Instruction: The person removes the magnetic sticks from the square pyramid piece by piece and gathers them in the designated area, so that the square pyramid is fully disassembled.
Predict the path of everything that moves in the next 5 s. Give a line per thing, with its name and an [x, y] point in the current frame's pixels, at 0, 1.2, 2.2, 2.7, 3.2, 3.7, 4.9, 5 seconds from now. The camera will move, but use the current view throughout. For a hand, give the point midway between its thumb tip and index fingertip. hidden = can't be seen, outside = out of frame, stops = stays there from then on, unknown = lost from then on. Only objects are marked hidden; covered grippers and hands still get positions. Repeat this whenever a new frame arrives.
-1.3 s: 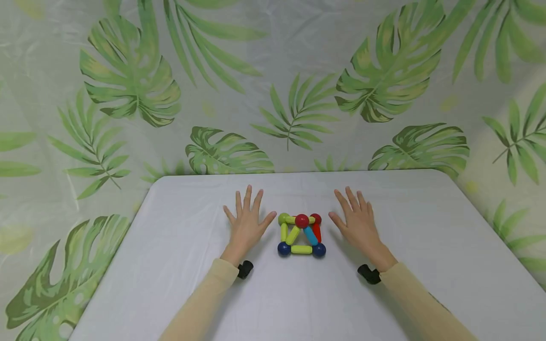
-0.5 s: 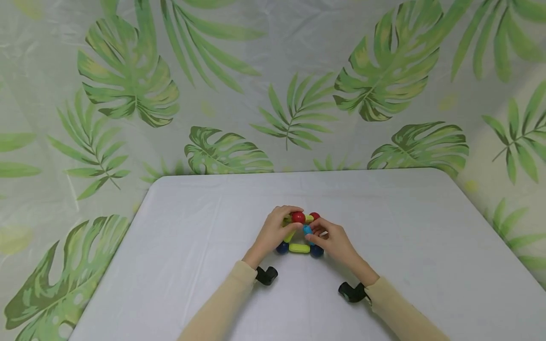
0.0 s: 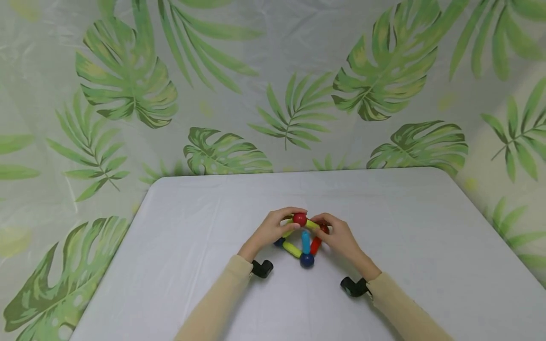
red magnetic ball: [299, 220] [305, 217] [303, 218] [300, 207] [284, 191] [288, 190] stops
light blue magnetic stick: [306, 242] [292, 235] [289, 221] [291, 225] [289, 220] [289, 220] [297, 229] [296, 229]
yellow-green magnetic stick: [312, 225] [308, 239] [284, 240] [284, 237] [289, 235] stops
yellow-green magnetic stick: [288, 233] hidden hidden [309, 226] [312, 222] stops
yellow-green magnetic stick: hidden [317, 223] [310, 238] [308, 243] [314, 238] stops
dark blue magnetic ball: [307, 260] [281, 244] hidden hidden [283, 219] stops
yellow-green magnetic stick: [292, 249] hidden [294, 218] [299, 223] stops
red magnetic stick: [316, 245] [296, 250] hidden hidden [283, 233] stops
red magnetic ball: [323, 228] [313, 255] [279, 250] [277, 251] [283, 250] stops
red magnetic stick: hidden [318, 242] [296, 250] [294, 254] [300, 250] stops
yellow-green magnetic ball: hidden [325, 225] [313, 252] [312, 257] [318, 252] stops
dark blue magnetic ball: [279, 242] hidden [313, 220] [314, 223] [314, 218] stops
left hand: [307, 218] [310, 214] [312, 218] [307, 206] [290, 189] [292, 188] [298, 222] [298, 224]

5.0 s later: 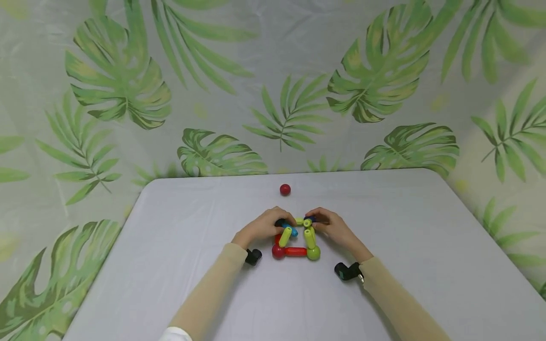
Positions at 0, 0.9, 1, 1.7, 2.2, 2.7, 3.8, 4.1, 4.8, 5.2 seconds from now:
light blue magnetic stick: [292, 230] [244, 196] stops
yellow-green magnetic stick: [285, 237] [285, 237] [285, 237] [285, 236] [257, 214] [243, 201] stops
yellow-green magnetic stick: [307, 224] [307, 224] [307, 224] [307, 224] [307, 224] [307, 224] [302, 222] [297, 225] [245, 205] [245, 203]
left hand: [293, 226] [250, 196] [248, 196] [295, 232] [267, 213] [245, 200] [305, 224] [296, 226] [245, 204] [242, 201]

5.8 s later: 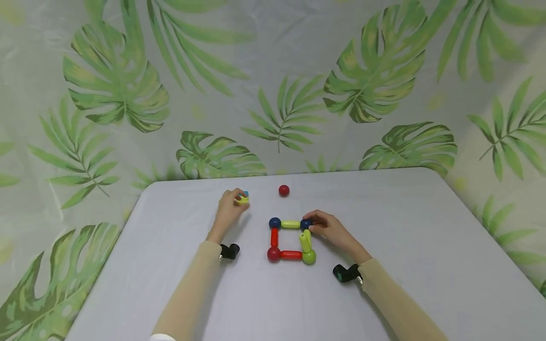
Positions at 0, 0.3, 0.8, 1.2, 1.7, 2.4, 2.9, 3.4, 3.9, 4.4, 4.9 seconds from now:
yellow-green magnetic stick: [305, 243] [305, 243] [281, 225] [242, 209] stops
dark blue magnetic ball: [275, 224] [275, 224] [275, 224] [275, 224] [275, 224] [275, 217] [272, 193] stops
yellow-green magnetic stick: [290, 224] [290, 224] [290, 224] [290, 224] [290, 224] [290, 224] [290, 224] [290, 224] [289, 224] [243, 213] [242, 212]
left hand: [256, 203] [304, 238] [280, 222] [242, 209] [266, 215] [284, 216] [277, 190] [288, 211] [291, 224] [247, 213] [262, 219]

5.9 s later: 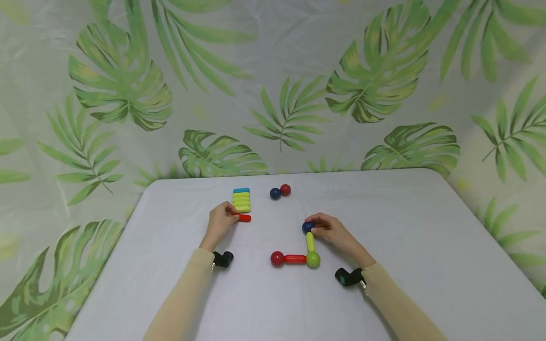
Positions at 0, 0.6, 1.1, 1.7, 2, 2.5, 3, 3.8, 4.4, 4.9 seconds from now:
red magnetic ball: [277, 259] [277, 259] [278, 252] [279, 202] stops
red magnetic stick: [295, 259] [295, 259] [295, 259] [295, 259] [295, 259] [298, 260] [280, 244] [244, 213] stops
yellow-green magnetic ball: [313, 260] [313, 260] [313, 260] [313, 260] [313, 260] [313, 260] [313, 260] [302, 260] [285, 243] [270, 207]
dark blue magnetic ball: [308, 227] [309, 227] [309, 227] [308, 227] [308, 227] [309, 227] [309, 227] [311, 230] [318, 237] [317, 238]
left hand: [242, 214] [267, 231] [289, 252] [285, 200] [284, 200] [305, 257] [285, 242] [250, 219] [294, 244] [277, 206]
right hand: [312, 225] [312, 224] [312, 224] [312, 224] [312, 224] [312, 223] [312, 224] [314, 226] [317, 236] [317, 235]

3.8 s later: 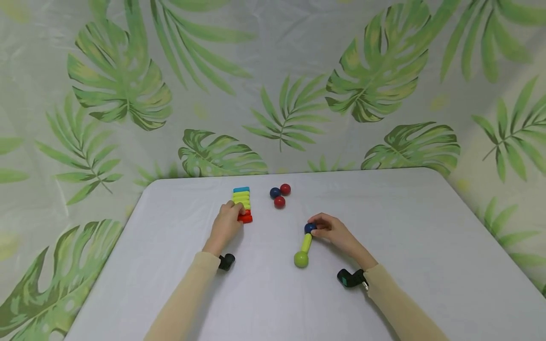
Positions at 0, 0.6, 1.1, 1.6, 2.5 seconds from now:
yellow-green magnetic ball: [301, 260] [285, 243] [270, 207] [274, 209] [274, 209]
yellow-green magnetic stick: [306, 243] [301, 241] [301, 244] [301, 244] [262, 230]
dark blue magnetic ball: [311, 229] [317, 237] [317, 237] [317, 238] [317, 232]
left hand: [249, 218] [294, 243] [276, 206] [294, 219] [274, 230]

